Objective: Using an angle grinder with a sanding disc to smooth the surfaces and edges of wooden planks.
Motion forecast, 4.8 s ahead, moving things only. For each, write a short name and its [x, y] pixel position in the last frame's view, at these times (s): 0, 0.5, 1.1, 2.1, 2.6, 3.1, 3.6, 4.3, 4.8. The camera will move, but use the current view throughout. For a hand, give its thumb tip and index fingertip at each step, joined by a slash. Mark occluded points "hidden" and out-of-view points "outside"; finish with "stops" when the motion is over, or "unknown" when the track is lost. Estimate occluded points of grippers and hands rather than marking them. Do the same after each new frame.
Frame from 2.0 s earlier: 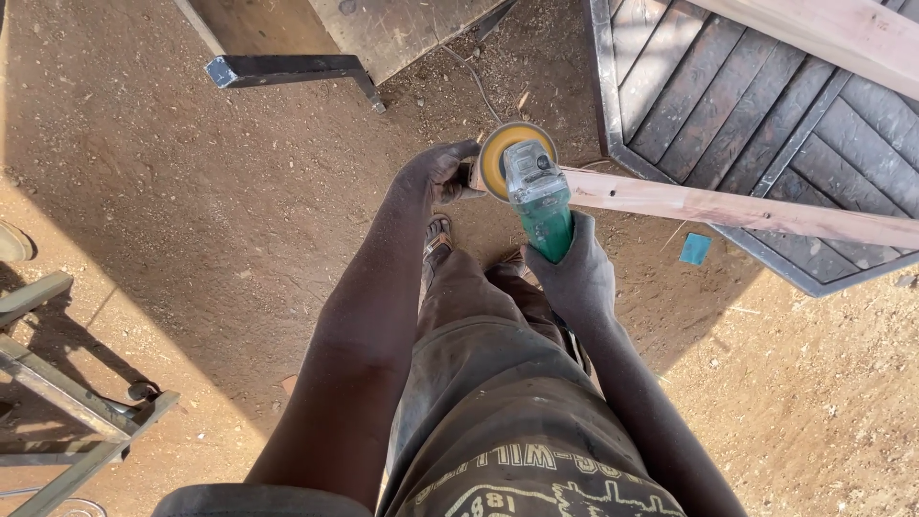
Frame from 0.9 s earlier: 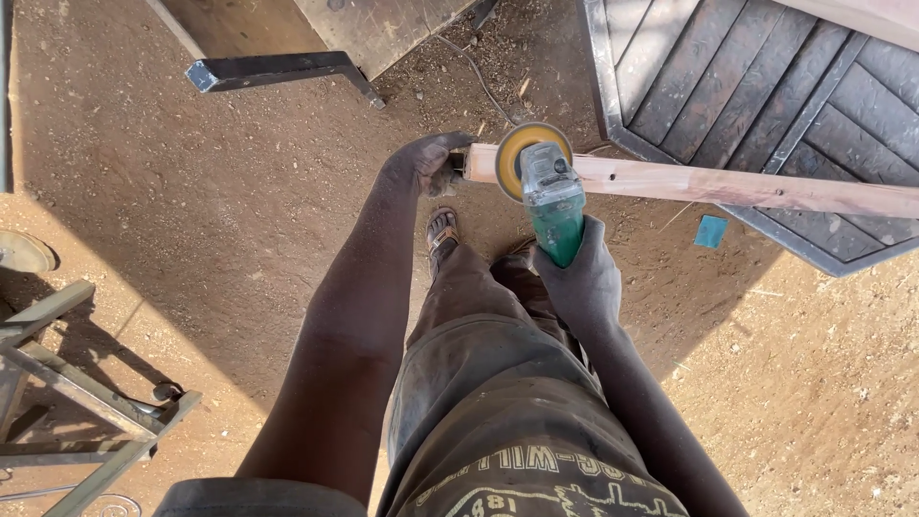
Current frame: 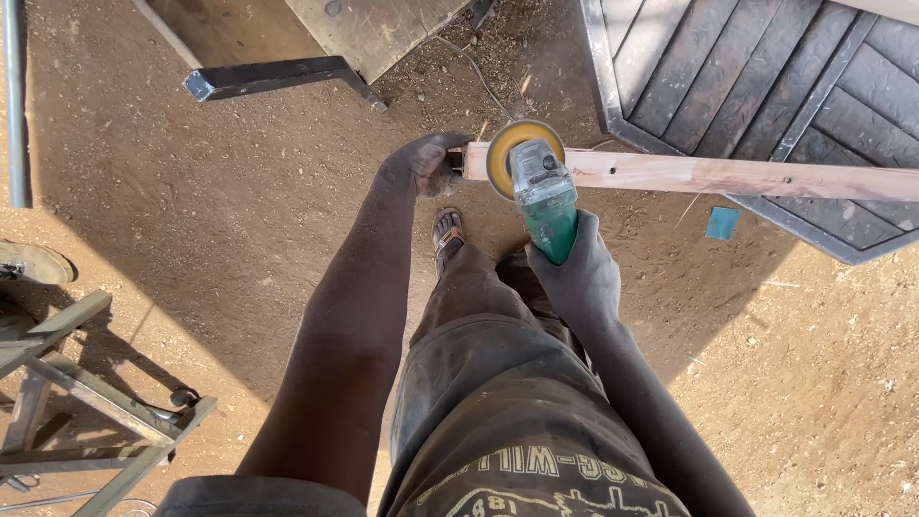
green angle grinder with yellow sanding disc: [544, 194] [585, 213] [555, 214] [556, 208] [743, 222] [689, 213] [832, 255] [712, 220] [735, 184]
long narrow wooden plank with drilled holes: [821, 181] [829, 187] [841, 185] [852, 190] [859, 187] [887, 181] [907, 194] [894, 189] [893, 178]
left hand: [470, 142]/[469, 142] [470, 141]/[471, 145] [472, 139]/[471, 147] [467, 140]/[467, 149] [472, 134]/[473, 141] [572, 118]/[545, 128] [590, 189]/[586, 139] [578, 180]/[572, 135] [571, 154]/[579, 116]
right hand: [531, 248]/[572, 219] [565, 266]/[611, 242] [542, 267]/[585, 241] [552, 267]/[589, 234] [700, 247]/[748, 249] [660, 257]/[703, 248] [790, 275]/[828, 283] [689, 263]/[728, 249] [697, 222]/[740, 221]

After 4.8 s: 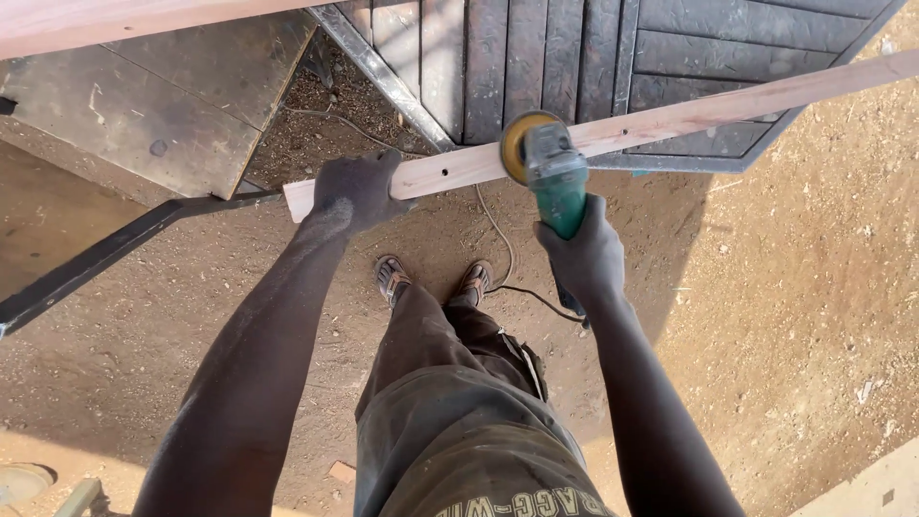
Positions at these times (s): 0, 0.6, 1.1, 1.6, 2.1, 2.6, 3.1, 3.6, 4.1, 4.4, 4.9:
green angle grinder with yellow sanding disc: [556, 178] [724, 168] [601, 154] [790, 146] [600, 131] [784, 145] [715, 143] [690, 162] [783, 155] [698, 138] [703, 130]
long narrow wooden plank with drilled holes: [686, 118] [691, 119] [690, 118] [694, 118] [694, 110] [696, 117] [712, 115] [706, 117] [696, 115] stops
left hand: [404, 207]/[396, 169] [391, 177]/[374, 124] [366, 149]/[351, 120] [364, 139]/[349, 114] [364, 136]/[351, 105] [373, 150]/[359, 124] [384, 150]/[368, 121] [387, 141]/[372, 120] [360, 138]/[346, 114] [360, 144]/[345, 116] [357, 149]/[343, 128]
right hand: [538, 227]/[578, 208] [685, 183]/[722, 190] [599, 207]/[628, 173] [756, 167]/[793, 168] [605, 181]/[632, 148] [746, 171]/[784, 175] [695, 189]/[724, 181] [672, 205]/[702, 195] [750, 182]/[786, 185] [675, 185]/[711, 176] [688, 178]/[721, 159]

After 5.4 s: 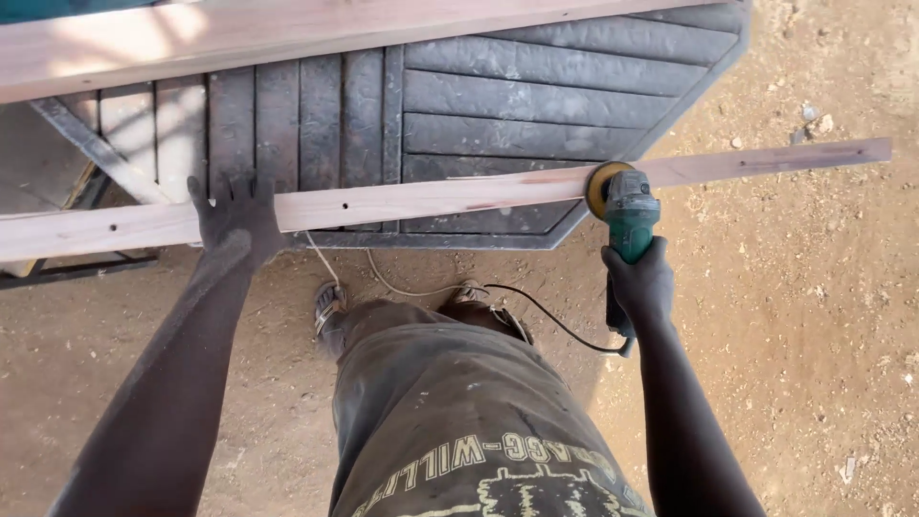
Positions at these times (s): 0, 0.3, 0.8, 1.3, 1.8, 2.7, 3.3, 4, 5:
green angle grinder with yellow sanding disc: [630, 220] [684, 206] [536, 208] [537, 213] [540, 215] [517, 226] [677, 211] [603, 236] [701, 198]
long narrow wooden plank with drilled holes: [457, 195] [454, 197] [450, 204] [448, 208] [445, 207] [444, 193] [450, 196] [447, 193] [438, 194]
left hand: [301, 236]/[266, 167] [300, 223]/[281, 192] [294, 218]/[284, 201] [296, 220]/[290, 217] [294, 216]/[289, 215] [291, 208]/[284, 192] [295, 206]/[287, 191] [289, 198]/[284, 193] [416, 220]/[368, 129]
right hand: [603, 251]/[640, 250] [657, 235]/[697, 234] [527, 249]/[565, 229] [523, 252]/[564, 236] [528, 259]/[571, 243] [513, 275]/[547, 247] [646, 239]/[682, 241] [575, 269]/[615, 263] [686, 234]/[714, 231]

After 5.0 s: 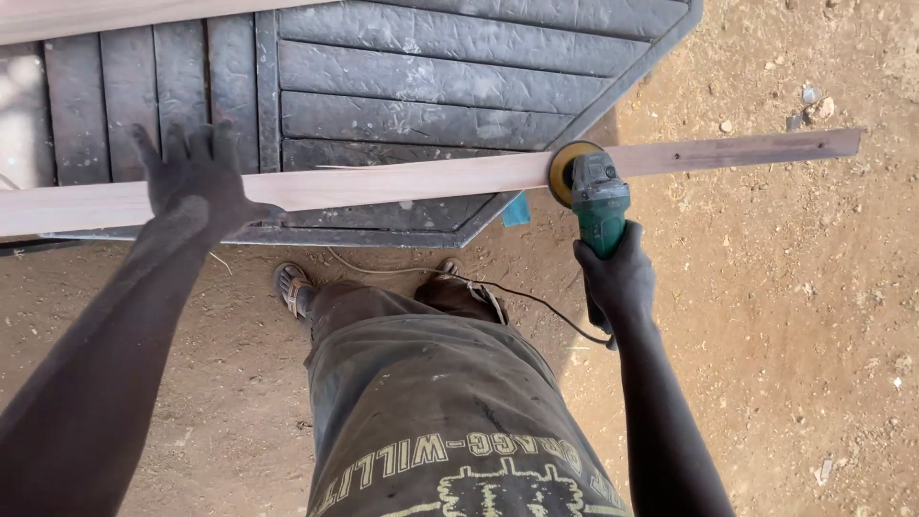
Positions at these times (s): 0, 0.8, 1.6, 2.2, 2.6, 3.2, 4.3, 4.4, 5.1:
green angle grinder with yellow sanding disc: [599, 204] [546, 197] [621, 184] [600, 188] [522, 191] [596, 198] [627, 222] [643, 220] [684, 194]
long narrow wooden plank with drilled holes: [316, 188] [353, 185] [348, 185] [346, 186] [343, 186] [346, 183] [339, 184] [339, 183] [348, 182]
left hand: [287, 217]/[222, 114] [359, 210]/[350, 170] [347, 206]/[355, 172] [357, 208]/[352, 168] [346, 203]/[349, 169] [355, 208]/[355, 169] [355, 209]/[352, 154] [358, 204]/[352, 154] [444, 205]/[433, 121]
right hand: [579, 244]/[614, 242] [534, 247]/[570, 226] [589, 221]/[630, 217] [575, 227]/[615, 218] [501, 233]/[544, 221] [570, 233]/[612, 226] [600, 255]/[638, 259] [614, 248]/[648, 254] [666, 234]/[696, 222]

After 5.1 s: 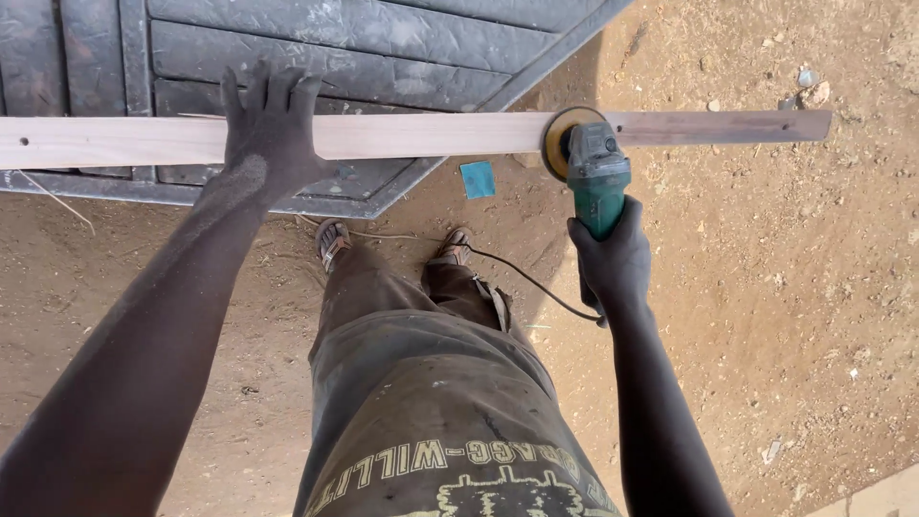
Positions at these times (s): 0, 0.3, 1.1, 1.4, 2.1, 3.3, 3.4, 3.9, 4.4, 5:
green angle grinder with yellow sanding disc: [597, 178] [711, 179] [712, 166] [576, 179] [596, 175] [841, 188] [841, 177] [840, 156] [838, 147] [749, 144]
long narrow wooden plank with drilled holes: [208, 141] [274, 137] [249, 135] [250, 133] [230, 137] [273, 137] [276, 138] [276, 136] [279, 138] [288, 134]
left hand: [337, 174]/[318, 74] [494, 159]/[493, 106] [439, 158]/[440, 113] [442, 156]/[441, 114] [440, 156]/[437, 114] [445, 166]/[429, 108] [432, 170]/[427, 110] [433, 173]/[423, 108] [428, 170]/[420, 115] [424, 174]/[420, 111]
right hand: [573, 223]/[611, 211] [679, 211]/[712, 217] [673, 194]/[712, 197] [561, 230]/[602, 204] [570, 223]/[612, 204] [809, 197]/[828, 209] [807, 190]/[827, 199] [801, 174]/[824, 185] [798, 171]/[825, 182] [727, 189]/[765, 173]

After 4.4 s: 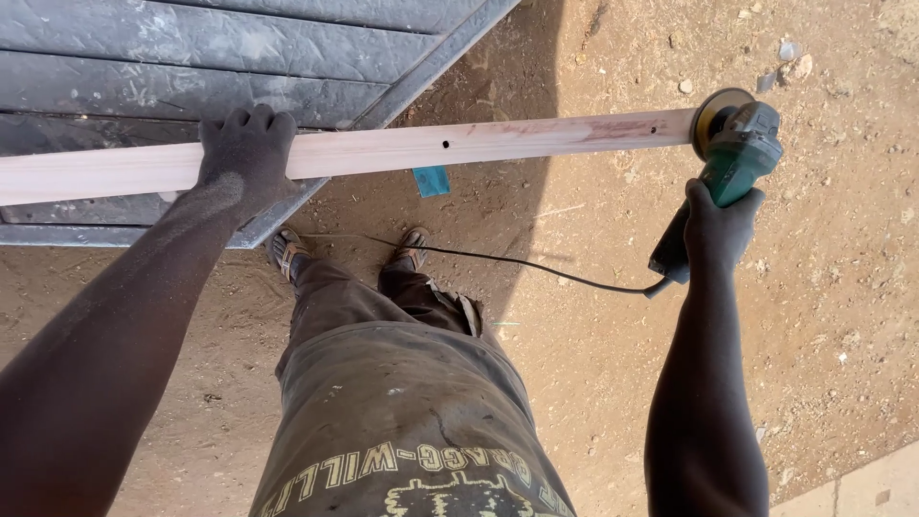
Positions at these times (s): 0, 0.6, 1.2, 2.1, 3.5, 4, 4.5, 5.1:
green angle grinder with yellow sanding disc: [735, 159] [629, 161] [692, 160] [677, 180] [455, 173] [650, 168] [453, 167] [743, 207]
left hand: [301, 191]/[283, 132] [297, 196]/[283, 128] [295, 179]/[282, 135] [299, 183]/[285, 136] [311, 194]/[279, 124] [304, 189]/[282, 126] [298, 189]/[265, 126] [291, 190]/[264, 119]
right hand: [694, 186]/[726, 197] [606, 212]/[649, 192] [650, 194]/[695, 193] [636, 217]/[680, 214] [458, 235]/[492, 195] [615, 201]/[659, 208] [453, 227]/[488, 190] [716, 209]/[733, 225]

